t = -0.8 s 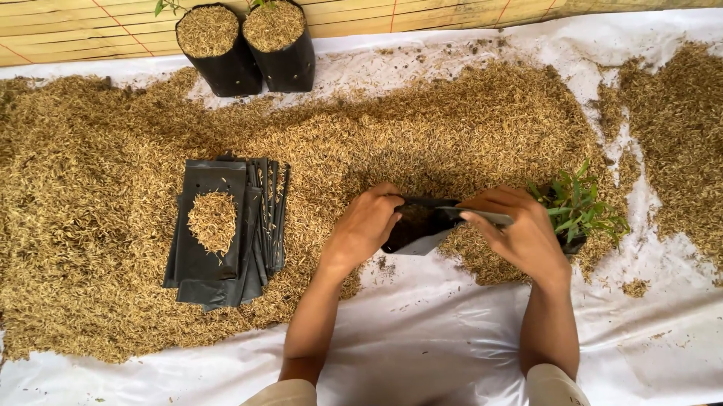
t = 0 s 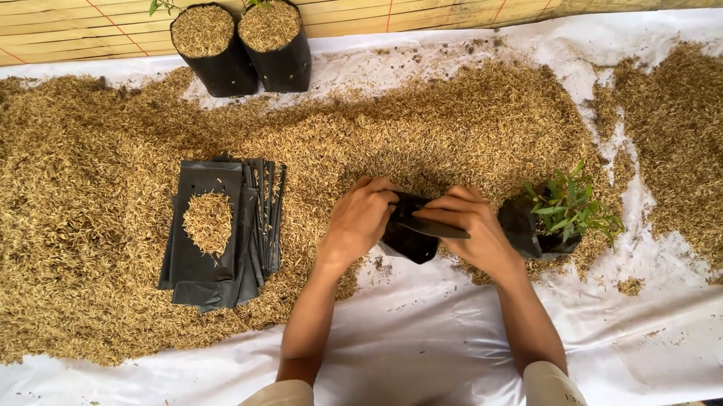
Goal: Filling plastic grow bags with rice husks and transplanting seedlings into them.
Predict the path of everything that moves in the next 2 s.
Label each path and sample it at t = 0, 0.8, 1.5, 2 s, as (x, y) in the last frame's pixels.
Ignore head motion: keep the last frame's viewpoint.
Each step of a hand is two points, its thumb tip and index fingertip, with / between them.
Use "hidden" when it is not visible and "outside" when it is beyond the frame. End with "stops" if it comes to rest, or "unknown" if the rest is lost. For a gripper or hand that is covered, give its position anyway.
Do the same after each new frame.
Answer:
small dark hand trowel: (432, 228) (446, 241) (457, 237) (455, 230)
left hand: (391, 208)/(396, 204) (401, 212)/(409, 203) (403, 215)/(410, 202) (401, 224)/(408, 212)
right hand: (424, 225)/(415, 217) (441, 244)/(432, 238) (448, 239)/(442, 234) (452, 235)/(447, 226)

